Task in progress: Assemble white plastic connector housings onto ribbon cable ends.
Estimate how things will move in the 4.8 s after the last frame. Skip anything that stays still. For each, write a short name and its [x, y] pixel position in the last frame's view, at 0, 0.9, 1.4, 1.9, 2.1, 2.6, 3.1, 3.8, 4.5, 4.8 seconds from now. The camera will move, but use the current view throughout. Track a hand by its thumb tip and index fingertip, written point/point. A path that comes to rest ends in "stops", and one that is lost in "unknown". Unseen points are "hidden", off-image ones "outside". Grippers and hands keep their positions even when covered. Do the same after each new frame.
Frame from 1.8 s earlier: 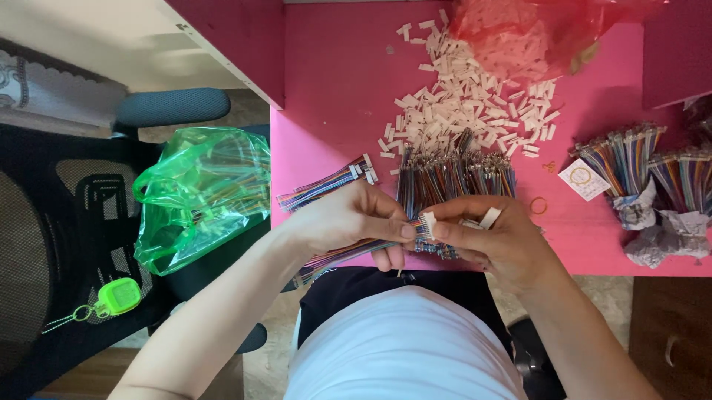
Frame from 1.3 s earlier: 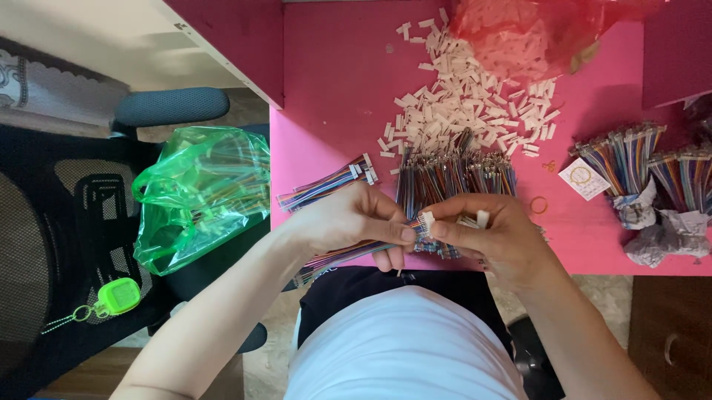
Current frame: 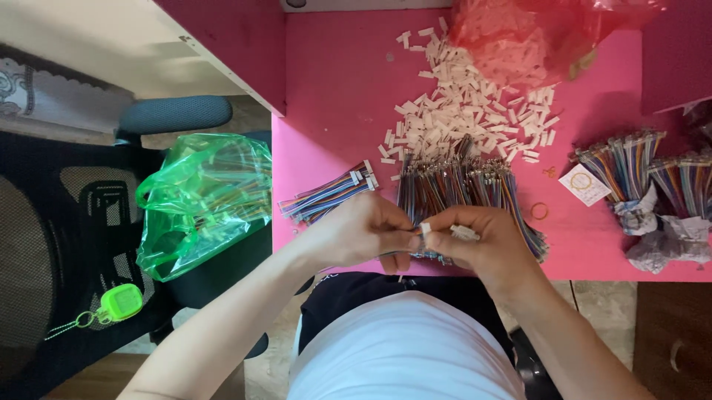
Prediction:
multicolored ribbon cable: [362, 251] [375, 241] [372, 240] [368, 240] [378, 242] [368, 237] [370, 238] [368, 240] [313, 179] [313, 179]
white connector housing: [426, 233] [433, 227] [428, 226] [427, 224] [432, 227] [429, 231] [426, 229] [425, 228] [340, 149] [340, 149]
handful of white connector housings: [465, 232] [467, 230] [463, 228] [461, 228] [468, 228] [464, 231] [459, 231] [458, 229] [532, 216] [530, 225]
left hand: [416, 241]/[405, 255] [421, 237]/[408, 251] [417, 232]/[410, 240] [418, 232]/[408, 238] [415, 224]/[416, 239] [413, 235]/[405, 240] [415, 230]/[407, 239] [413, 232]/[408, 230] [384, 210]/[391, 197] [461, 255]/[463, 238]
right hand: [430, 239]/[425, 233] [439, 229]/[433, 223] [436, 228]/[430, 223] [436, 230]/[429, 225] [443, 229]/[434, 223] [439, 235]/[431, 228] [437, 230]/[429, 226] [432, 231]/[426, 229] [532, 183]/[513, 182] [524, 186]/[500, 199]

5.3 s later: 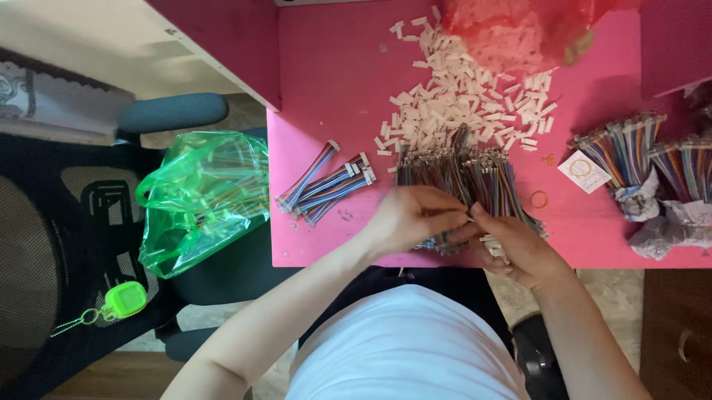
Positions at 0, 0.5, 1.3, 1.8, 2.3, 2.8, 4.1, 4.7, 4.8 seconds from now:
multicolored ribbon cable: [458, 211] [430, 206] [400, 194] [398, 235] [395, 250] [396, 250] [375, 258] [355, 261] [355, 262]
white connector housing: hidden hidden hidden hidden hidden hidden [432, 215] [431, 236] [432, 238]
handful of white connector housings: [495, 247] [462, 258] [461, 247] [466, 238] [473, 228] [473, 222] [467, 228] [472, 252] [471, 252]
left hand: [460, 226]/[459, 215] [404, 218]/[432, 233] [408, 196]/[420, 195] [415, 181]/[426, 183] [427, 214]/[434, 218] [428, 213]/[433, 220] [415, 227]/[424, 228] [409, 249]/[411, 259] [411, 249]/[410, 258]
right hand: [477, 211]/[461, 241] [444, 236]/[437, 254] [424, 249]/[434, 267] [438, 219]/[430, 231] [450, 179]/[443, 208] [458, 179]/[460, 222] [450, 203]/[437, 191] [447, 235]/[433, 229] [449, 236]/[435, 230]

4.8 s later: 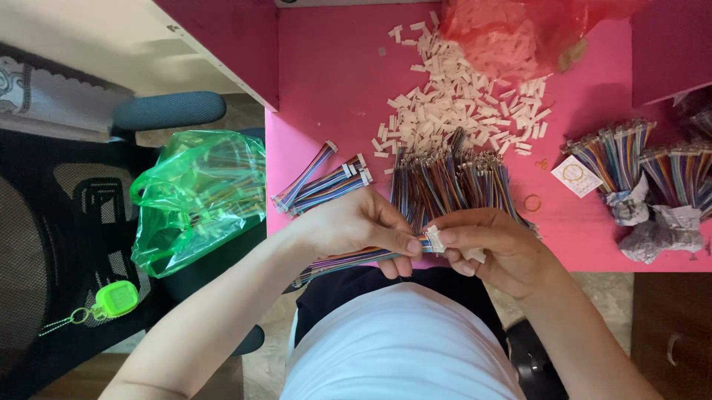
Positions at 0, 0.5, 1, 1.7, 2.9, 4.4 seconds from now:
multicolored ribbon cable: [358, 259] [356, 258] [356, 261] [358, 265] [360, 267] [359, 242]
white connector housing: [435, 238] [432, 235] [427, 236] [428, 239] [427, 239] [423, 224]
handful of white connector housings: [474, 253] [475, 229] [471, 230] [466, 231] [462, 234] [456, 226]
left hand: [416, 247]/[414, 257] [416, 247]/[411, 258] [412, 249]/[406, 261] [414, 252]/[410, 261] [414, 251]/[411, 261] [410, 236]/[398, 251]
right hand: [452, 236]/[439, 230] [446, 234]/[432, 228] [440, 238]/[429, 229] [440, 240]/[431, 232] [433, 244]/[425, 237] [427, 230]/[422, 218]

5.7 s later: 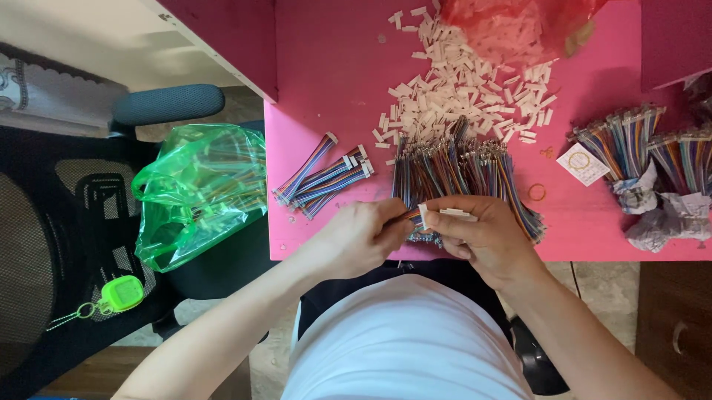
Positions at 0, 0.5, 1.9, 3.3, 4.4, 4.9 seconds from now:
multicolored ribbon cable: [362, 233] [358, 233] [318, 179] stops
multicolored ribbon cable: hidden hidden [470, 204] [406, 232] [393, 240] [387, 242]
white connector housing: [424, 217] [422, 222] [329, 140] stops
handful of white connector housings: [457, 214] [455, 218] hidden hidden [484, 231] [476, 226]
left hand: [408, 228]/[395, 232] [405, 236]/[394, 233] [467, 229]/[458, 216] [439, 197]/[440, 207] [426, 204]/[435, 206] [425, 207]/[429, 211]
right hand: [433, 218]/[424, 212] [431, 223]/[422, 218] [484, 203]/[473, 230] [472, 174]/[457, 208] [466, 163]/[470, 207] [451, 175]/[461, 219]

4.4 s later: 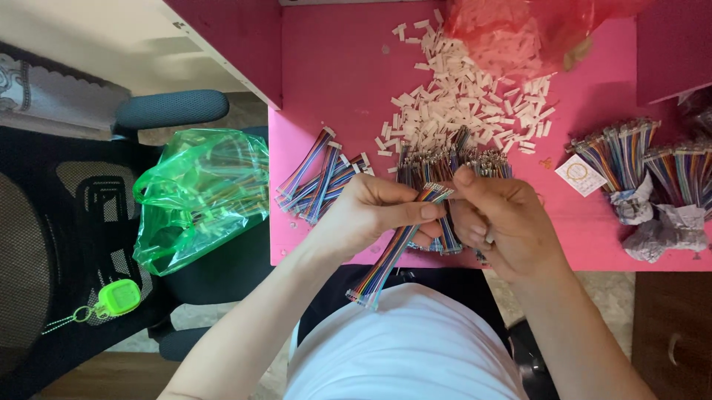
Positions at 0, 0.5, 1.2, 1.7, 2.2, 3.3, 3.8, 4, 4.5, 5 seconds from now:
multicolored ribbon cable: [397, 247] [387, 248] [386, 233] [374, 255] [360, 264] [355, 259] [356, 256] [355, 261] stops
white connector housing: hidden [434, 190] [431, 178] [429, 216] [432, 235] [430, 232] [427, 234] stops
handful of white connector housings: [487, 239] [479, 233] [467, 226] [464, 223] [468, 244] [471, 225] [474, 224] [468, 224] [472, 223] [467, 227]
left hand: [430, 211]/[438, 213] [429, 214]/[432, 218] [423, 194]/[437, 198] [419, 229]/[429, 235] [420, 250]/[421, 260] [416, 242]/[415, 253] stops
right hand: [469, 171]/[473, 214] [455, 182]/[463, 226] [473, 164]/[427, 171] [446, 217]/[434, 191] [452, 225]/[436, 226] [448, 228]/[430, 217] [443, 233]/[433, 225] [437, 230]/[428, 225] [440, 233]/[430, 229] [430, 233]/[427, 227]

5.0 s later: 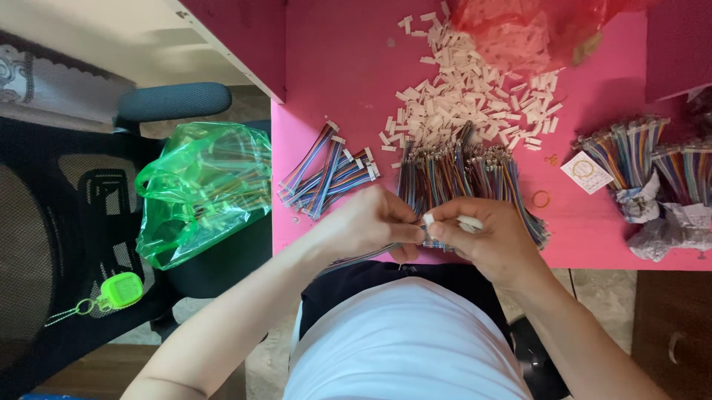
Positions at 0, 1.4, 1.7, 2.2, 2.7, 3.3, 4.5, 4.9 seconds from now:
multicolored ribbon cable: [362, 256] [331, 183] [318, 179] stops
multicolored ribbon cable: hidden hidden [444, 212] [418, 174] [407, 170] [404, 244] [396, 227] [383, 239]
white connector housing: [429, 223] [365, 163] [346, 148] stops
white connector housing: hidden hidden hidden hidden hidden hidden [437, 174] [434, 189]
handful of white connector housings: [469, 223] hidden hidden [475, 254] [469, 239] hidden hidden [462, 220]
left hand: [419, 238]/[415, 246] [359, 176]/[357, 167] [427, 254]/[433, 226] [429, 231]/[423, 214] [407, 160]/[423, 161] [440, 212]/[446, 215] [429, 187]/[441, 200] [419, 205]/[430, 211]
right hand: [433, 228]/[429, 222] [476, 203]/[474, 214] [461, 231]/[468, 235] [449, 226]/[452, 246] [434, 233]/[441, 258] [449, 181]/[433, 196] [448, 169]/[427, 173] [457, 200]/[437, 183]

